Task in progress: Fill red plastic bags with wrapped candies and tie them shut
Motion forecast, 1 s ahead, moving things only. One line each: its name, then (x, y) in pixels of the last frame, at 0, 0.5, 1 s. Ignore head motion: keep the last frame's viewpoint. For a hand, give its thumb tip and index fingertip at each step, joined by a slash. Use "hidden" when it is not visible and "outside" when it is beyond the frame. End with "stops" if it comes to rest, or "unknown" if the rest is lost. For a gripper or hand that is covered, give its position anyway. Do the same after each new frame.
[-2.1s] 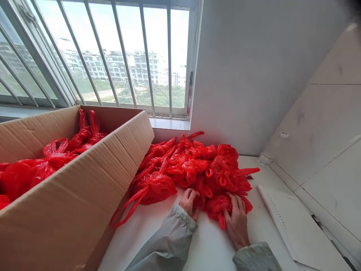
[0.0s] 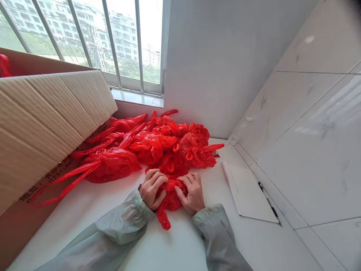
left hand: (161, 188)/(167, 185) (162, 183)/(160, 179) (157, 187)/(160, 177)
right hand: (175, 190)/(174, 183) (187, 181)/(182, 182) (181, 186)/(182, 179)

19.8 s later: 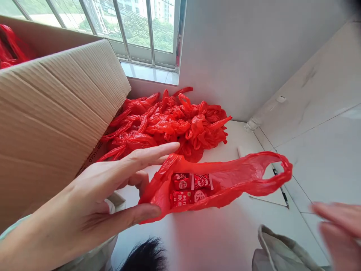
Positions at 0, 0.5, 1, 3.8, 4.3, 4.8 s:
red plastic bag of wrapped candies: hidden (195, 195) (191, 199) (211, 202) (206, 194) (207, 196)

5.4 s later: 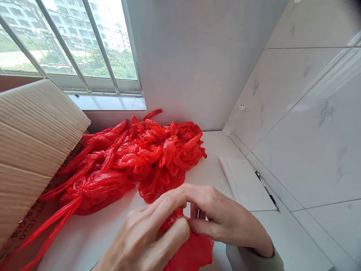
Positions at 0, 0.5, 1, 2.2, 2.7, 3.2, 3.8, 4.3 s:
red plastic bag of wrapped candies: (189, 245) outside outside (197, 255) (198, 247) (199, 242) (193, 258) (107, 265)
left hand: (175, 218)/(182, 228) (161, 245)/(161, 267) outside outside outside (174, 241)/(198, 219) (172, 254)/(177, 255) unknown
right hand: (186, 219)/(163, 213) (196, 229)/(184, 235) (228, 216)/(227, 227) (229, 203)/(222, 204) (226, 198)/(220, 201) (235, 205)/(231, 194) (213, 258)/(203, 238) (152, 257)/(142, 234)

